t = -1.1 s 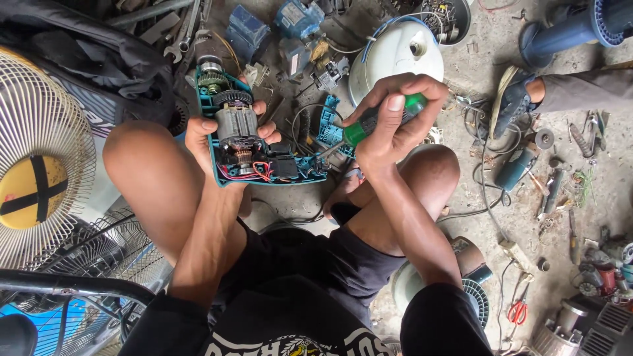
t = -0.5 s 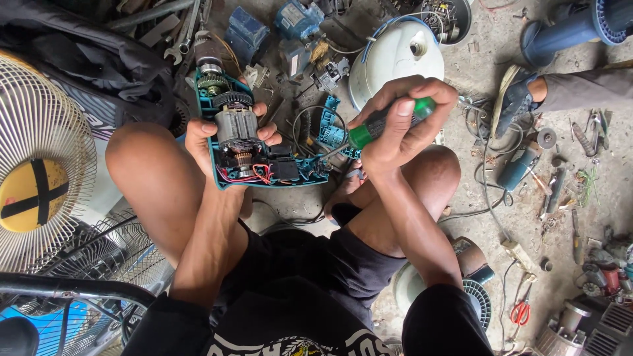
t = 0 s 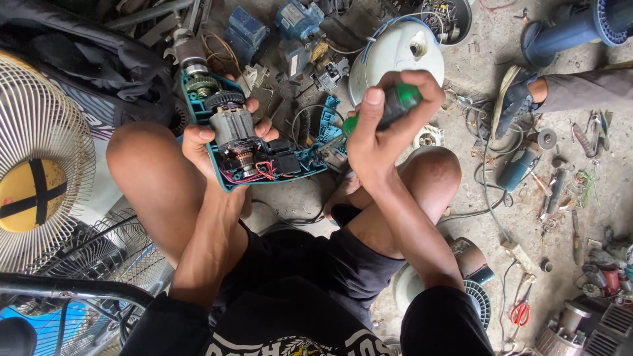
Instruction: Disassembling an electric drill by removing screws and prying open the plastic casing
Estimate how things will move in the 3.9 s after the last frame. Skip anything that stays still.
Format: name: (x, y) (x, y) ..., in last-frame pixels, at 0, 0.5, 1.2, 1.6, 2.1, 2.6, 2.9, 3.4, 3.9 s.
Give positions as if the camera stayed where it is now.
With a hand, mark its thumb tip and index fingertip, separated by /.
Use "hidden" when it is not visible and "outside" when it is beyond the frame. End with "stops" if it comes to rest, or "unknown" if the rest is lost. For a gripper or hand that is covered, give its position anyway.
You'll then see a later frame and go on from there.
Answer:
opened teal electric drill: (233, 131) (224, 135) (230, 131) (193, 146) (270, 157) (331, 172) (328, 172) (323, 172) (323, 176)
green and black screwdriver: (362, 120) (357, 117) (349, 109) (405, 115) (343, 141) (413, 156) (389, 161) (384, 175) (382, 177)
left hand: (203, 137)/(235, 98) (200, 144)/(214, 82) (194, 144)/(231, 101) (134, 158)/(151, 74) (231, 169)/(223, 124) (313, 182)/(314, 162) (274, 188)/(309, 169) (273, 181)/(300, 168) (270, 185)/(306, 174)
right hand: (381, 93)/(406, 77) (364, 92)/(396, 82) (342, 94)/(369, 77) (404, 87)/(418, 66) (310, 74)/(321, 73) (383, 105)/(380, 116) (375, 107)/(372, 111) (381, 121)/(373, 129) (382, 123)/(374, 128)

